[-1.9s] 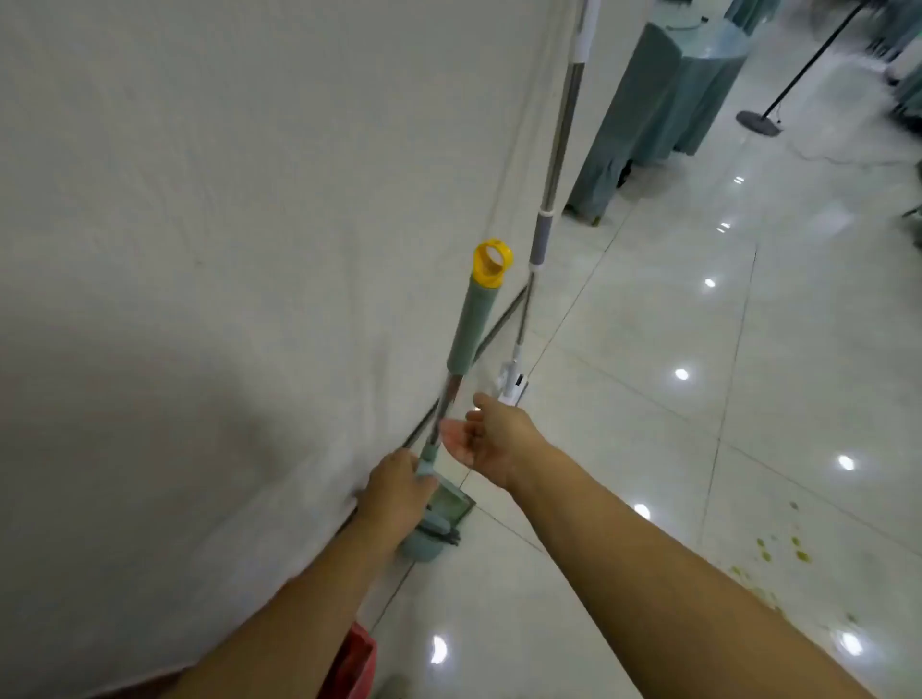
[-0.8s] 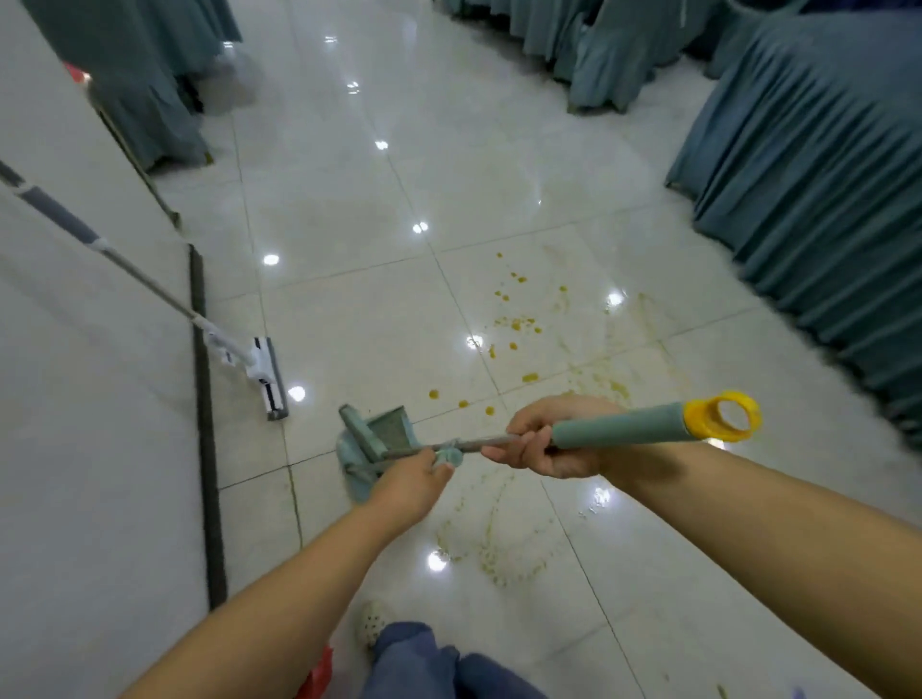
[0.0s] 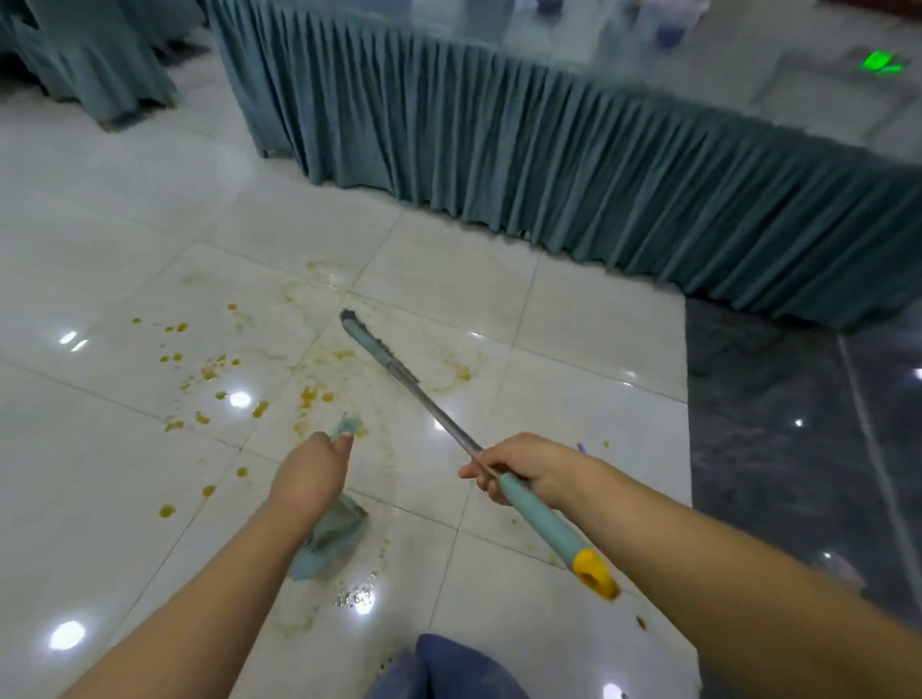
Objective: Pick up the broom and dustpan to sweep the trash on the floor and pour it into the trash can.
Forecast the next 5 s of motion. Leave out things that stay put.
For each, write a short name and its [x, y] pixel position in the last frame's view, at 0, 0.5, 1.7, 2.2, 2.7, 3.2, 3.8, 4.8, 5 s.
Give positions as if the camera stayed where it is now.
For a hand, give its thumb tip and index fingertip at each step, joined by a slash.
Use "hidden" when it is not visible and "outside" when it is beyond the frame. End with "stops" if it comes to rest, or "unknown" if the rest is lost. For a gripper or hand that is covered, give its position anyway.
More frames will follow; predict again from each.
green broom with yellow handle tip: [447, 425] [540, 506] [743, 500] [714, 545] [805, 632] outside [738, 626] outside [892, 668]
green long-handled dustpan: [331, 533] [380, 494] [617, 459] [599, 462] [632, 489] [678, 533] [663, 506] [753, 499] [786, 510]
pile of yellow scraps: [603, 543] [603, 543] [603, 543] [603, 543] [723, 514] [641, 493] stops
left hand: [342, 426]/[328, 456] [379, 424]/[368, 457] [583, 404]/[577, 429] [601, 412]/[577, 436] [651, 445]/[621, 461] [705, 492]/[670, 498] [672, 463]/[646, 474] [738, 450]/[722, 465] [765, 463]/[748, 478]
right hand: [480, 466]/[471, 475] [550, 538]/[558, 539] [763, 529]/[769, 526] [740, 578]/[740, 576] [828, 696]/outside outside [719, 636]/[729, 639] outside [865, 674]/[881, 678]

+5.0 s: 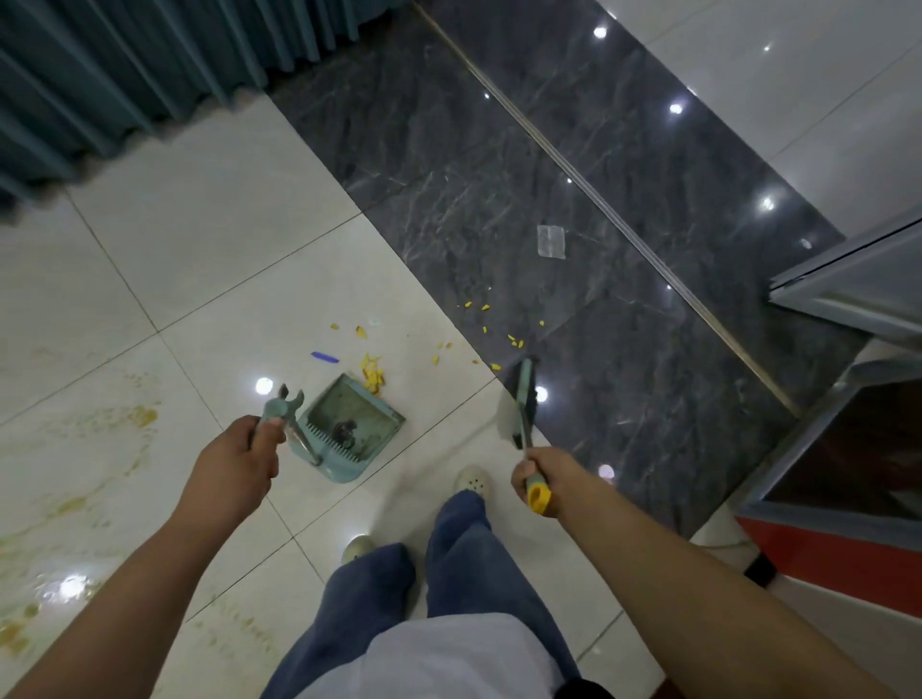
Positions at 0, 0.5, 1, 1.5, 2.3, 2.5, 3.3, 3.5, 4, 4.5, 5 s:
green broom with yellow handle tip: [527, 440] [514, 367] [622, 319] [507, 296] [608, 168] [633, 145] [484, 205] [429, 263] [367, 307] [338, 269] [344, 274]
green long-handled dustpan: [346, 428] [412, 383] [433, 312] [382, 241] [418, 153] [446, 129] [371, 221] [320, 292] [242, 416] [236, 400] [270, 415]
clear plastic wrapper: [550, 241] [550, 241] [550, 241] [550, 241] [550, 241] [557, 209] [442, 266] [404, 311] [329, 384] stops
left hand: [275, 417]/[284, 440] [349, 358]/[360, 386] [377, 282]/[383, 313] [335, 205]/[341, 237] [380, 114]/[379, 149] [407, 97]/[405, 133] [305, 213]/[323, 238] [256, 295]/[280, 321] [188, 417]/[219, 445] [216, 431]/[241, 454] [244, 445]/[267, 468]
right hand: [521, 454]/[525, 459] [528, 399]/[538, 401] [620, 337]/[625, 336] [516, 320]/[522, 325] [618, 191]/[624, 183] [643, 161]/[648, 150] [497, 230]/[499, 229] [444, 288]/[448, 289] [403, 312]/[407, 313] [361, 276]/[365, 277] [378, 258]/[380, 259]

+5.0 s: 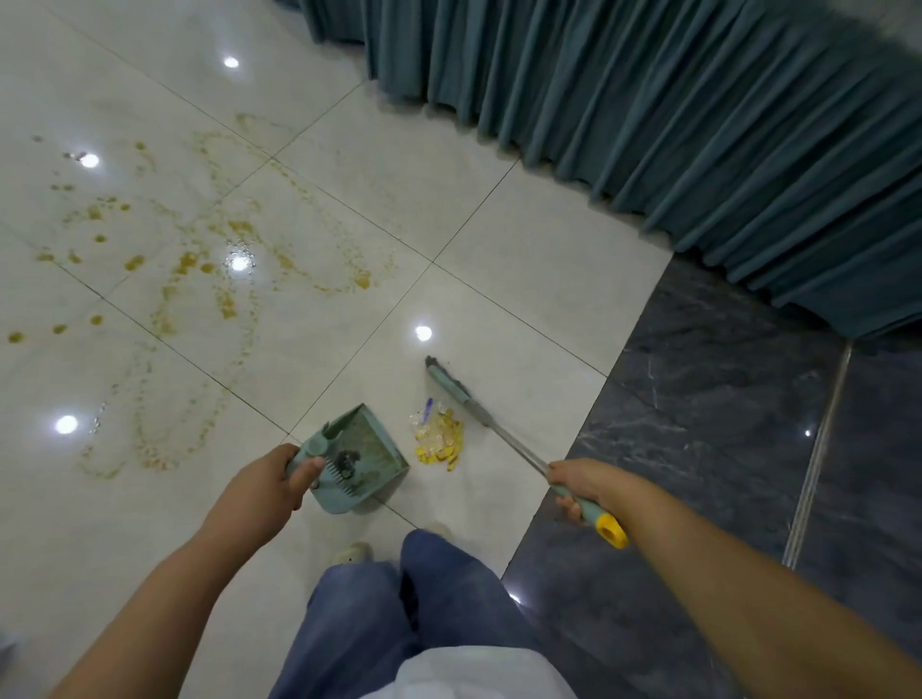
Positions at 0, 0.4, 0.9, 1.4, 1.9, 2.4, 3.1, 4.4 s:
green broom with yellow handle tip: [521, 451] [479, 471] [460, 513] [396, 528] [407, 505] [355, 529] [385, 528] [329, 561]
green long-handled dustpan: [356, 460] [307, 482] [264, 517] [265, 507] [270, 496] [258, 497] [208, 521] [143, 577]
pile of yellow scraps: [442, 440] [442, 440] [442, 440] [322, 480] [327, 462] [282, 487] [226, 514] [149, 570]
clear plastic wrapper: [428, 427] [428, 427] [428, 427] [364, 453] [296, 462] [258, 481] [208, 506] [136, 556]
small blue stick: [428, 409] [428, 409] [428, 409] [306, 454] [297, 435] [268, 452] hidden [155, 532]
left hand: [322, 450]/[304, 482] [283, 473]/[262, 500] [230, 489]/[216, 517] [234, 487]/[218, 514] [235, 468]/[219, 496] [225, 466]/[204, 499] [162, 501]/[149, 529] [72, 558]/[57, 586]
right hand: [552, 479]/[551, 483] [503, 511]/[494, 509] [482, 574]/[471, 574] [417, 565]/[416, 578] [418, 545]/[409, 549] [383, 562]/[381, 580] [429, 573]/[422, 569] [354, 604]/[344, 611]

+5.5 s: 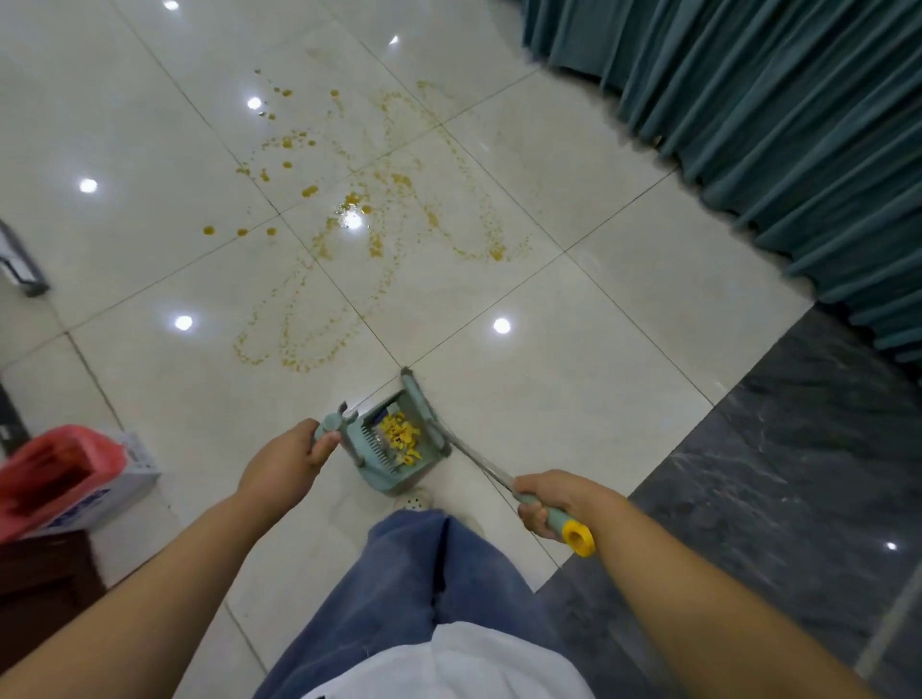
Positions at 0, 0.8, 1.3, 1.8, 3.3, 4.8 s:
green broom with yellow handle tip: [484, 467] [473, 439] [391, 473] [333, 470] [190, 239] outside
green long-handled dustpan: [393, 441] [331, 483] [266, 509] [151, 562] [66, 339] outside
pile of yellow scraps: [399, 437] [333, 478] [264, 506] [146, 558] [58, 333] outside
clear plastic wrapper: [386, 428] [330, 458] [295, 474] [218, 515] [151, 416] outside
small blue stick: [376, 418] [307, 467] [244, 489] [127, 551] [26, 352] outside
left hand: [337, 428]/[316, 456] [249, 495]/[246, 528] [181, 530]/[185, 558] [64, 599]/[69, 641] [52, 398]/[83, 412] outside
right hand: [514, 496]/[522, 502] [491, 458]/[497, 473] [441, 491]/[436, 501] [354, 484]/[361, 501] [249, 226]/[242, 227] [6, 155]/outside

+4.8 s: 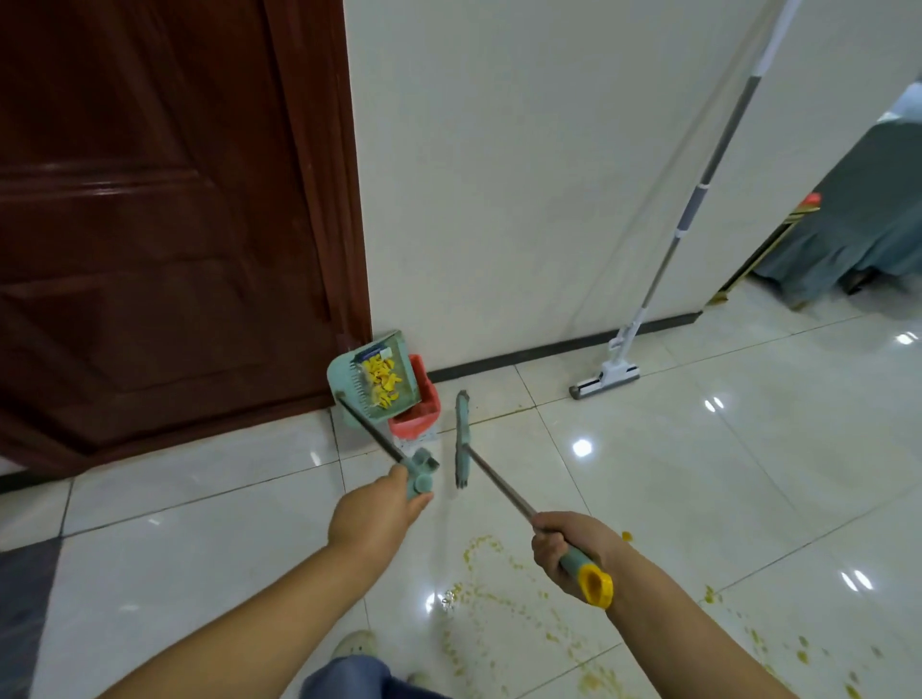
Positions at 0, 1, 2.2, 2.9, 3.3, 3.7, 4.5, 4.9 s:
green broom with yellow handle tip: [504, 489] [480, 447] [490, 470] [471, 499] [422, 509] [396, 503] [361, 528] [409, 511]
green long-handled dustpan: [375, 380] [397, 372] [410, 381] [347, 412] [248, 488] [261, 510] [251, 484] [249, 443]
clear plastic wrapper: [375, 365] hidden hidden [395, 476] [395, 476] [395, 476] [343, 494] [338, 415]
left hand: [432, 485]/[406, 468] [422, 541]/[410, 514] [392, 557]/[386, 530] [346, 560]/[318, 545] [221, 554]/[204, 583] [232, 516]/[223, 534] [222, 439]/[209, 469] [185, 360]/[164, 396]
right hand: [530, 527]/[541, 531] [506, 467]/[511, 468] [514, 486]/[516, 487] [489, 509]/[489, 511] [441, 521]/[440, 520] [401, 530]/[397, 531] [388, 583]/[376, 579] [449, 585]/[446, 539]

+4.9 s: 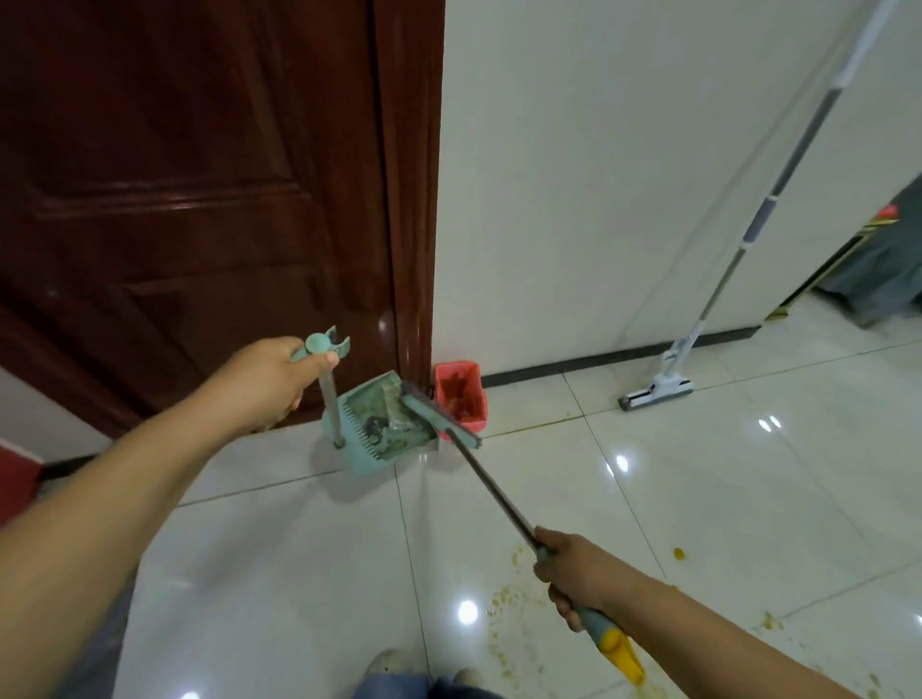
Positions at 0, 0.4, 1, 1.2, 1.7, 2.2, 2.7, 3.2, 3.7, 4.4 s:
green broom with yellow handle tip: [501, 497] [555, 464] [581, 459] [584, 464] [507, 425] [380, 352] [326, 297] [322, 285] [347, 318] [350, 339]
green long-handled dustpan: [380, 424] [451, 406] [467, 389] [463, 398] [388, 448] [341, 394] [331, 354] [344, 360] stops
clear plastic wrapper: [403, 414] [440, 377] hidden hidden hidden hidden hidden hidden hidden hidden
left hand: [334, 350]/[315, 380] [452, 338]/[421, 361] [485, 386]/[455, 380] [462, 378]/[431, 387] [362, 393]/[346, 421] [333, 371]/[324, 388] [343, 353]/[346, 370] [341, 347]/[343, 364] [345, 359]/[363, 339] [342, 354]/[345, 346]
right hand: [544, 565]/[535, 526] [586, 521]/[570, 506] [600, 512]/[588, 503] [607, 510]/[598, 500] [549, 445]/[554, 446] [407, 358]/[402, 360] [342, 280]/[341, 287] [336, 270]/[337, 277] [342, 273]/[342, 278] [406, 341]/[412, 349]

